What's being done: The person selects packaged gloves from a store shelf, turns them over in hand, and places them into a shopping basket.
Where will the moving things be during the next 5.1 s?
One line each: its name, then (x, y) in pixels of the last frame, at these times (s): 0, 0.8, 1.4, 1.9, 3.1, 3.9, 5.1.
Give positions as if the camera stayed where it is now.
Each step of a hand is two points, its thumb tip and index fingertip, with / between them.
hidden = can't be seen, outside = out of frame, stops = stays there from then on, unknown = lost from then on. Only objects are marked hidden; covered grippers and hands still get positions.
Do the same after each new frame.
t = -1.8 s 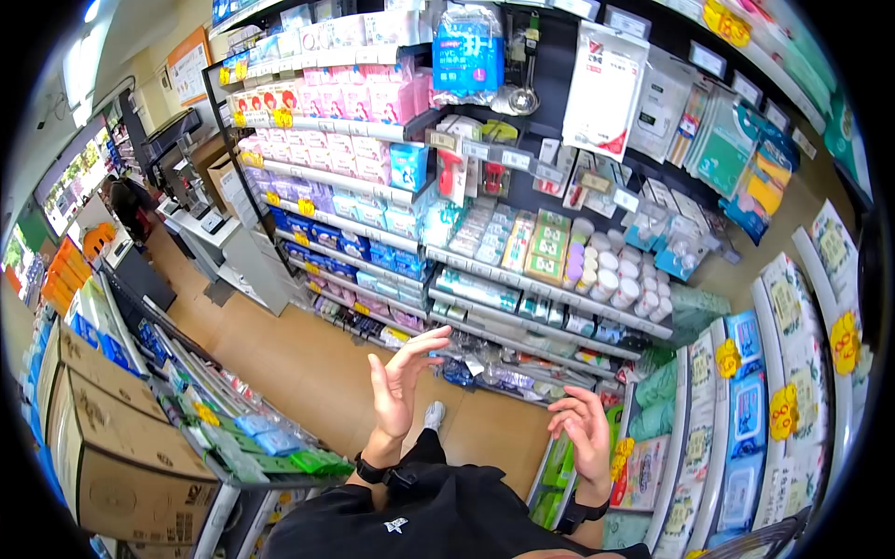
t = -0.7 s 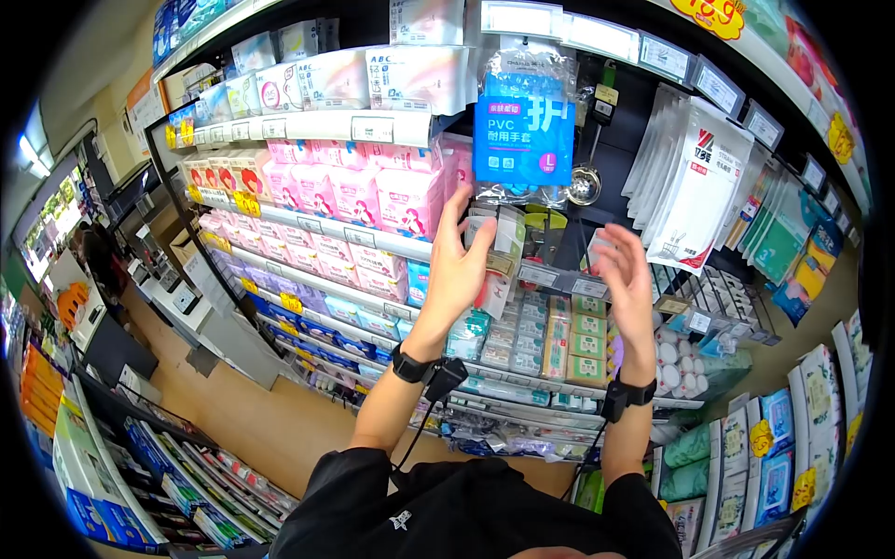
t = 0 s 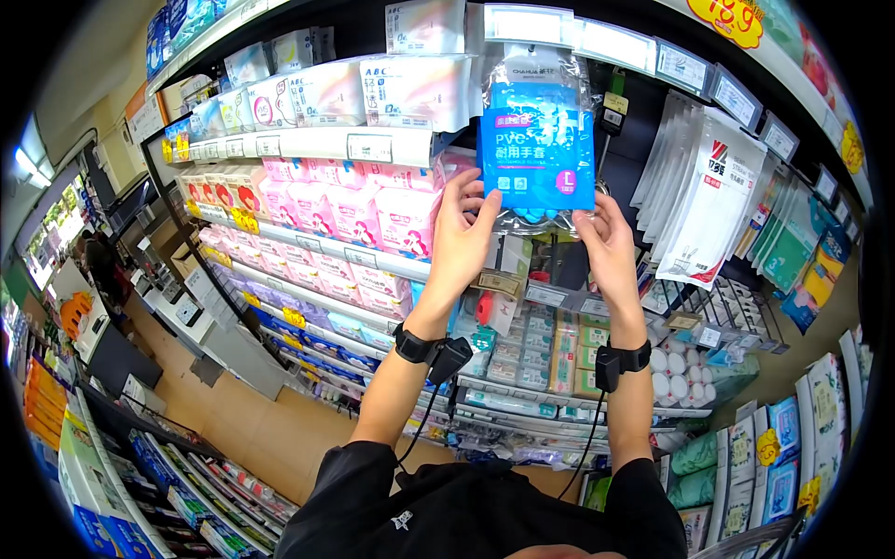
pack of blue PVC gloves: (537, 145) (555, 156) (562, 177) (562, 284) (632, 460) (628, 491) (586, 464)
left hand: (500, 197)/(478, 175) (516, 199)/(504, 174) (516, 236)/(499, 193) (519, 349)/(513, 310) (584, 484)/(589, 480) (623, 516)/(619, 483) (554, 472)/(554, 455)
right hand: (577, 214)/(582, 195) (605, 225)/(599, 207) (617, 267)/(613, 245) (593, 373)/(607, 334) (642, 496)/(652, 475) (622, 526)/(632, 502) (603, 494)/(610, 475)

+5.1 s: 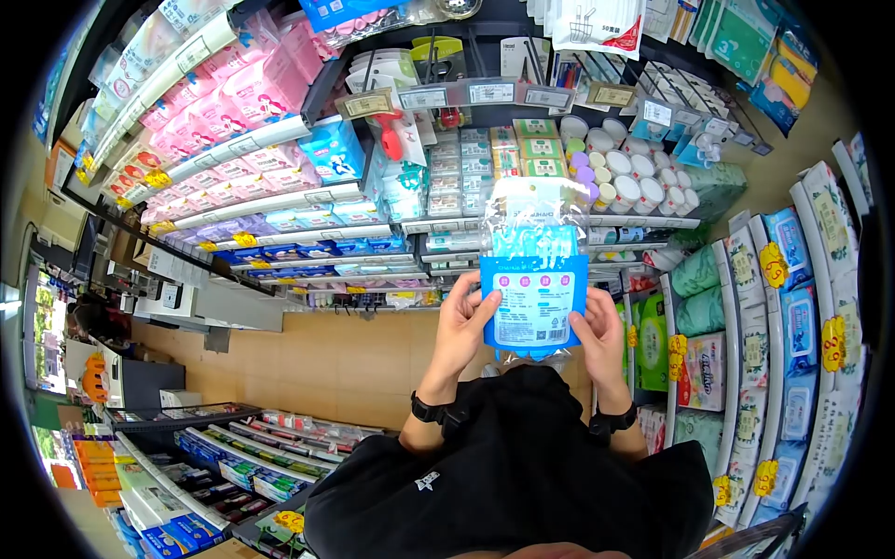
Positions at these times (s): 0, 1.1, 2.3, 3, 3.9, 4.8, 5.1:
pack of blue PVC gloves: (534, 277) (541, 268) (527, 291) (532, 297) (517, 308) (604, 342) (664, 389)
left hand: (497, 294)/(495, 273) (501, 288)/(501, 270) (487, 310)/(488, 292) (496, 322)/(498, 291) (515, 323)/(510, 296) (561, 338)/(569, 320) (630, 375)/(637, 363)
right hand: (572, 314)/(576, 289) (580, 310)/(584, 284) (568, 330)/(584, 303) (558, 333)/(567, 312) (546, 332)/(541, 312) (631, 368)/(631, 348) (676, 418)/(684, 397)

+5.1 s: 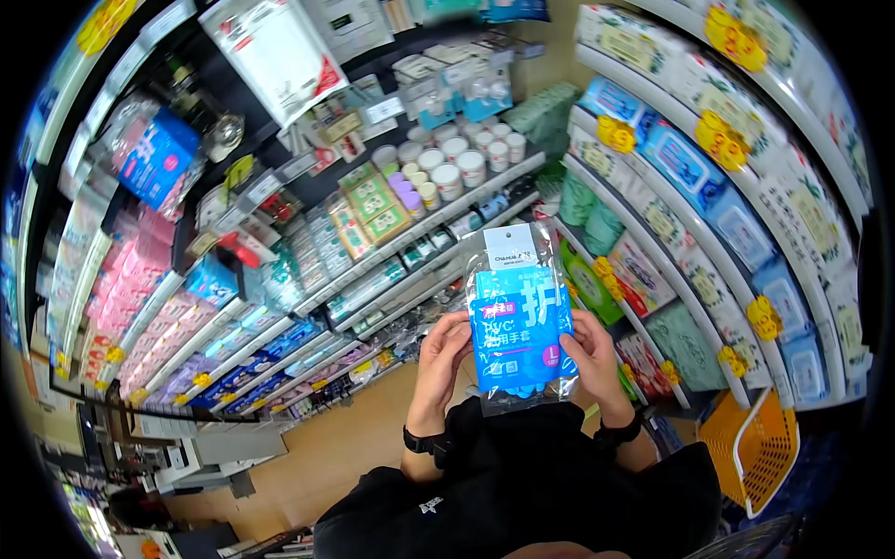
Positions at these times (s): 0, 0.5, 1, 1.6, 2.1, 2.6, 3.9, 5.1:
pack of blue PVC gloves: (522, 320) (670, 374) (712, 393) (730, 454) (773, 465) (779, 442) (739, 424) (768, 436)
left hand: (465, 328)/(474, 314) (631, 365)/(636, 357) (679, 376)/(683, 371) (715, 440)/(722, 430) (760, 449)/(767, 440) (771, 439)/(773, 417) (774, 432)/(771, 427) (759, 436)/(756, 413)
right hand: (561, 338)/(560, 314) (681, 397)/(685, 379) (707, 423)/(714, 407) (713, 479)/(719, 470) (762, 483)/(766, 475) (769, 457)/(772, 448) (735, 432)/(736, 419) (795, 475)/(797, 450)

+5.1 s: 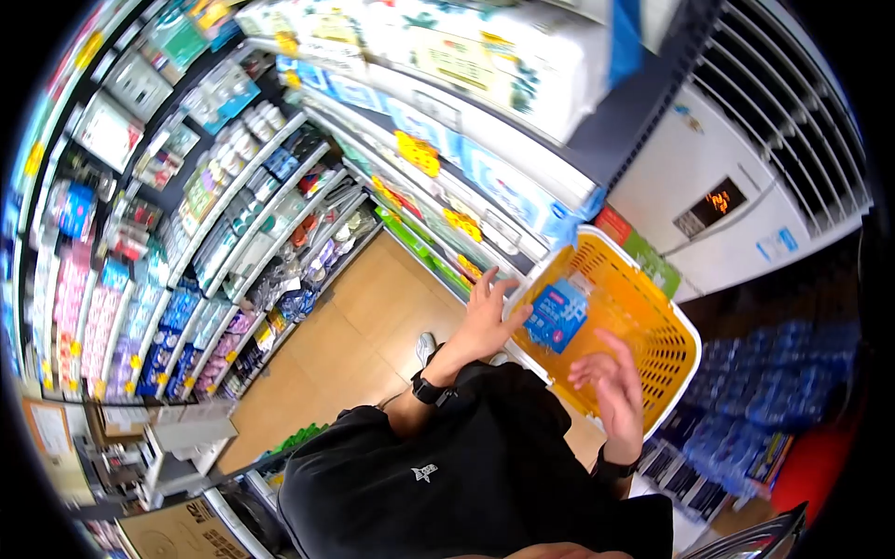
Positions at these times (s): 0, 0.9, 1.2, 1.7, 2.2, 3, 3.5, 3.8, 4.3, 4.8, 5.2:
left hand: (527, 312)/(512, 280) (239, 311)/(243, 298) (189, 334)/(190, 324) (162, 347)/(163, 340) (133, 307)/(133, 303) (91, 262)/(85, 262) (81, 241)/(75, 243) (81, 239)/(74, 242) (76, 242)/(72, 240) (76, 246)/(70, 244) (73, 251)/(68, 247)
right hand: (601, 377)/(601, 331) (277, 311)/(279, 273) (213, 311)/(212, 282) (168, 300)/(168, 281) (139, 251)/(139, 239) (96, 230)/(92, 216) (90, 222)/(87, 206) (89, 220)/(86, 205) (83, 219)/(81, 209) (79, 223)/(76, 212) (77, 226)/(73, 214)

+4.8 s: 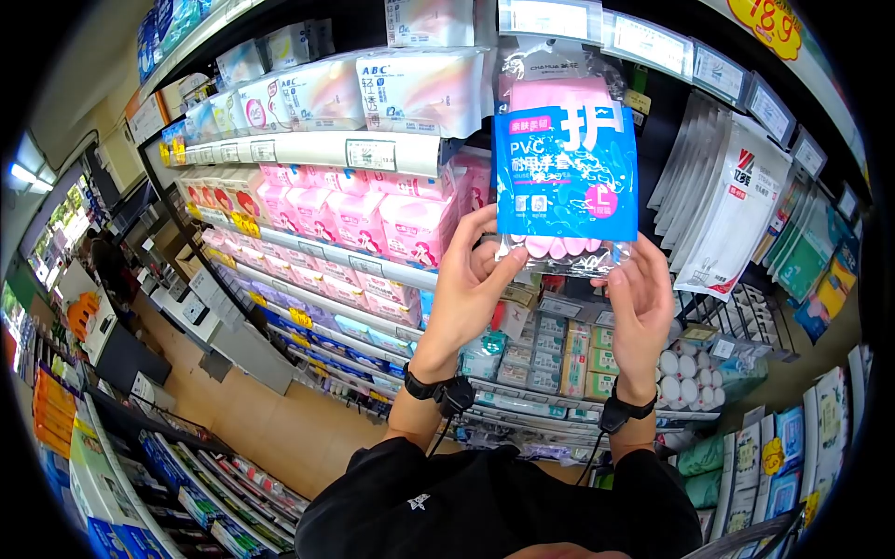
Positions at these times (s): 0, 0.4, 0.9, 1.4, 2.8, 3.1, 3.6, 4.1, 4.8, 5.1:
pack of pink PVC gloves: (564, 164) (568, 170) (575, 179) (581, 182) (579, 319) (589, 360) (620, 443) (645, 473) stops
left hand: (523, 253)/(505, 206) (523, 268)/(506, 216) (527, 290)/(505, 231) (527, 299)/(503, 234) (520, 330)/(527, 291) (541, 373)/(539, 349) (581, 458)/(580, 442) (601, 476)/(602, 466) stops
right hand: (615, 272)/(629, 230) (621, 289)/(638, 241) (630, 310)/(648, 258) (639, 319)/(660, 264) (603, 407)/(623, 379) (595, 449)/(609, 427) (639, 483)/(651, 450) (654, 504)/(663, 479) (657, 498)/(664, 478) (652, 495)/(661, 473)

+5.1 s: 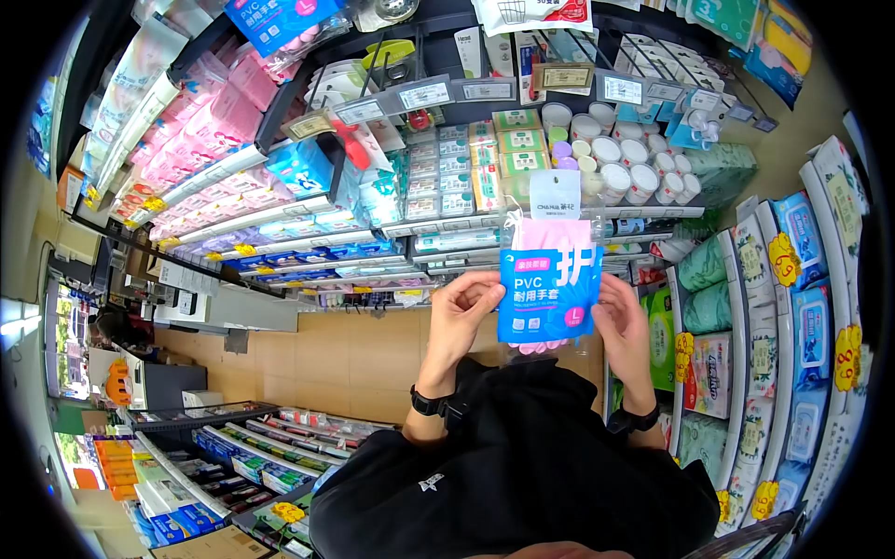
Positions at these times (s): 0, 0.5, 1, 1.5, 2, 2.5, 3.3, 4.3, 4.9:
pack of pink PVC gloves: (550, 277) (543, 296) (528, 300) (528, 280) (532, 276) (536, 279) (530, 276) (532, 282) (531, 284)
left hand: (499, 288)/(501, 273) (534, 330)/(530, 276) (533, 318)/(534, 276) (502, 278)/(496, 266) (468, 269)/(484, 256) (484, 278)/(490, 257) (480, 282)/(478, 254) (484, 287)/(482, 260) (482, 287)/(485, 271)
right hand: (594, 309)/(599, 275) (559, 326)/(569, 282) (537, 329)/(540, 286) (555, 316)/(558, 280) (570, 306)/(571, 281) (576, 308)/(578, 280) stops

